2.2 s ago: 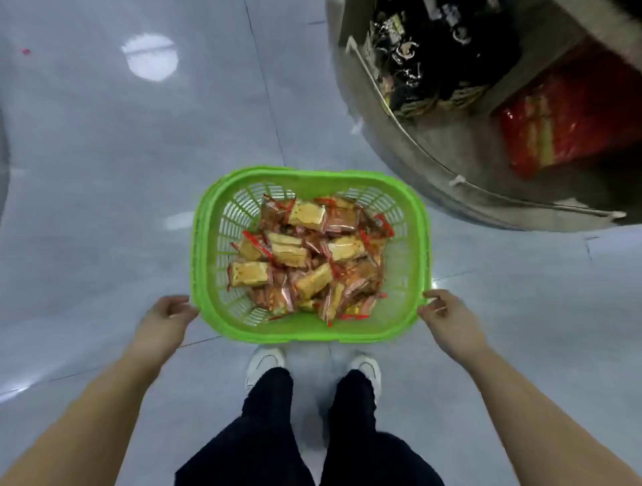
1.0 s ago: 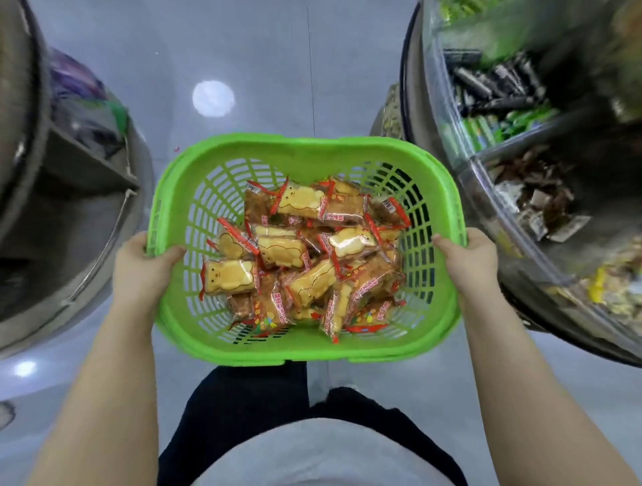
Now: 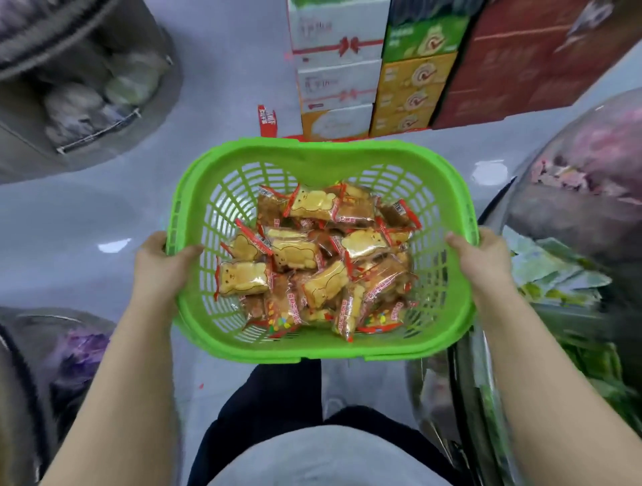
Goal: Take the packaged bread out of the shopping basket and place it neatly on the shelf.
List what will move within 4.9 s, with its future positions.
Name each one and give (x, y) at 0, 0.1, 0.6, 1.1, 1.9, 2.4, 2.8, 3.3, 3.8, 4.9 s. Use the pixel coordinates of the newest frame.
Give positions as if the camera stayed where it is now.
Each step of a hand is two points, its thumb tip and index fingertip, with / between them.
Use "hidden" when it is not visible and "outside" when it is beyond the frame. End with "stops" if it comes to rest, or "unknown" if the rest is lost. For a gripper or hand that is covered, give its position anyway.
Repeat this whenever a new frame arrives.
green plastic shopping basket: (322, 251) (333, 200) (426, 41) outside outside outside outside stops
packaged bear-shaped bread: (296, 255) (296, 255) (296, 255) (296, 255) (296, 255) (296, 255) (296, 255) (296, 255) outside outside
left hand: (200, 246)/(193, 238) (224, 191)/(220, 185) (349, 10)/(350, 3) outside outside outside (638, 83)/(631, 83) outside (639, 119)/outside outside
right hand: (446, 230)/(449, 232) (447, 185)/(452, 190) (523, 63)/(528, 72) (626, 28)/(625, 43) outside outside outside outside outside outside

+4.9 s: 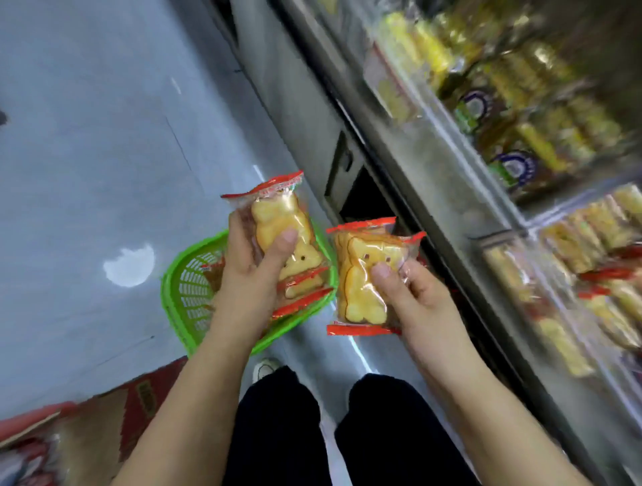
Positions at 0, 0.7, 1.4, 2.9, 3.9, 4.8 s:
packaged bear-shaped bread: (283, 230) outside outside outside outside outside
packaged bear-shaped bread: (299, 286) outside outside stops
pair of packaged bear-shaped breads: (369, 279) outside outside outside outside outside
left hand: (292, 231)/(278, 202) outside outside outside outside outside
right hand: (371, 271)/(355, 271) outside outside outside outside outside

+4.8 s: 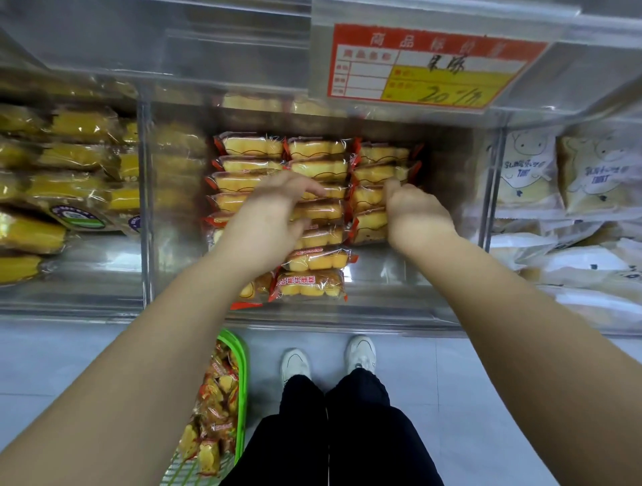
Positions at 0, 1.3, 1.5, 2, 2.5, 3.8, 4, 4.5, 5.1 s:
packaged bear-shaped bread: (246, 271) (385, 224) (373, 244) (371, 249) (369, 255) stops
packaged bear-shaped bread: hidden hidden hidden hidden hidden (151, 418) (157, 414) (162, 416) outside
packaged bear-shaped bread: hidden hidden hidden hidden hidden (154, 418) (159, 410) (161, 403) hidden
packaged bear-shaped bread: hidden hidden hidden hidden hidden hidden hidden (192, 387) (80, 434)
left hand: (311, 215)/(324, 182) (316, 252)/(328, 222) (304, 245)/(325, 218) (299, 233)/(315, 208) (113, 485)/(102, 485) (155, 412)/(146, 417) (166, 412)/(153, 422) (172, 412)/(139, 429) outside
right hand: (406, 217)/(392, 186) (404, 225)/(386, 198) (402, 230)/(381, 218) (375, 236)/(376, 217) (134, 469)/(125, 474) (166, 393)/(166, 381) (168, 392)/(167, 379) (173, 380)/(177, 374) outside/(34, 389)

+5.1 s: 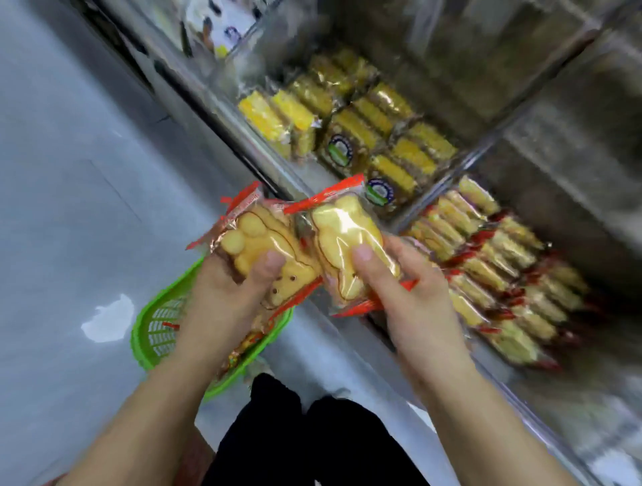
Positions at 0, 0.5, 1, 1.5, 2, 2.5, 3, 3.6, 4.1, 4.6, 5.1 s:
packaged bear-shaped bread: (269, 256) (504, 262) (506, 288) (509, 320) stops
packaged bear-shaped bread: (231, 220) (455, 226) (452, 237) (452, 237) (452, 237) (452, 237) (452, 237) (452, 237) (452, 237) (452, 237) (465, 239)
packaged bear-shaped bread: (344, 243) outside outside outside (552, 362) (641, 390) (641, 390) (641, 390) (641, 390) (641, 390) hidden
packaged bear-shaped bread: (366, 293) (503, 322) (488, 289) (455, 255) (472, 258) (522, 274) (513, 319) (535, 301) (514, 362) (481, 338) (493, 338)
left hand: (292, 254)/(277, 249) (516, 265)/(468, 232) (543, 311)/(504, 263) (481, 271)/(471, 231) (497, 269)/(510, 241) (544, 307)/(564, 273) (547, 309)/(540, 271) (501, 340)/(518, 314) (512, 323)/(506, 315) (503, 349)/(510, 331) (491, 251)/(507, 235)
right hand: (348, 248)/(343, 245) (593, 307)/(550, 299) (598, 302)/(540, 284) (572, 363)/(577, 320) (513, 348)/(507, 326) (566, 306)/(538, 313) (562, 331)/(540, 298) (568, 320)/(576, 295) (549, 379)/(539, 336) (507, 381)/(510, 356) (504, 351)/(514, 337)

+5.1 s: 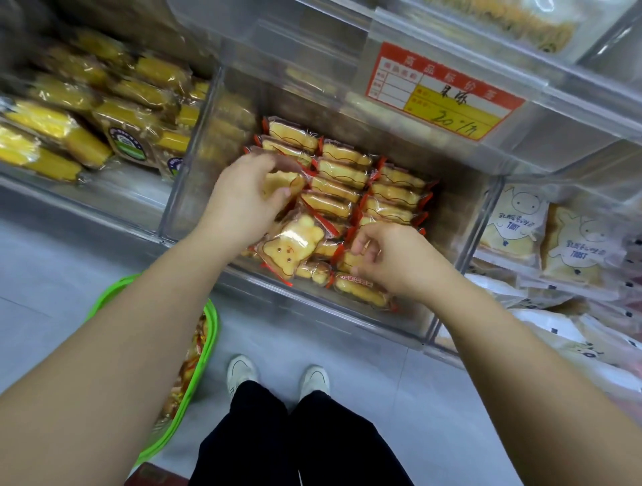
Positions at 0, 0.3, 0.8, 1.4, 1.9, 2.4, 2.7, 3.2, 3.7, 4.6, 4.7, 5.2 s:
packaged bear-shaped bread: (294, 243) (290, 244) (309, 209) (292, 130) stops
packaged bear-shaped bread: (281, 182) (278, 187) (295, 185) (293, 102) stops
packaged bear-shaped bread: hidden hidden hidden hidden hidden hidden hidden hidden (121, 375) (139, 359) (141, 364) (130, 365)
packaged bear-shaped bread: hidden hidden hidden hidden hidden hidden hidden hidden (148, 350) (170, 344) (166, 344) (155, 336)
left hand: (291, 184)/(299, 163) (269, 205)/(252, 175) (271, 196)/(296, 168) (288, 182)/(257, 127) (272, 159)/(261, 116) (9, 352)/outside (113, 409)/(108, 403) (177, 363)/(154, 367) (114, 362)/(116, 366) (131, 353)/(110, 359) (130, 359)/(118, 363) (119, 359)/(86, 367)
right hand: (346, 272)/(348, 256) (290, 231)/(309, 186) (308, 219)/(322, 183) (280, 135)/(327, 110) (294, 150)/(328, 130) (2, 318)/outside (143, 357)/(142, 352) (198, 355)/(177, 345) (134, 362)/(140, 345) (154, 347)/(165, 339) (153, 347)/(160, 347) (138, 335)/(142, 325)

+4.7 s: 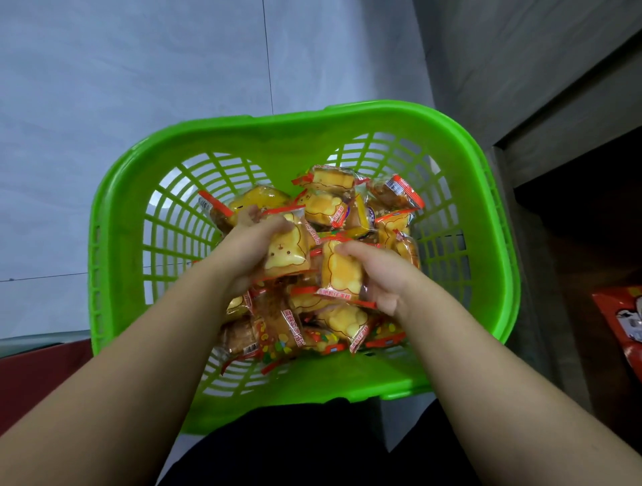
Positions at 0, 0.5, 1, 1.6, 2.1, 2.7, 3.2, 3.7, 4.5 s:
packaged bear-shaped bread: (286, 246) (330, 249) hidden hidden hidden hidden hidden hidden hidden
packaged bear-shaped bread: (342, 269) (417, 262) hidden hidden hidden hidden hidden hidden hidden
left hand: (293, 224)/(268, 206) (333, 219)/(274, 160) unknown
right hand: (331, 250)/(328, 258) (408, 227)/(412, 215) unknown

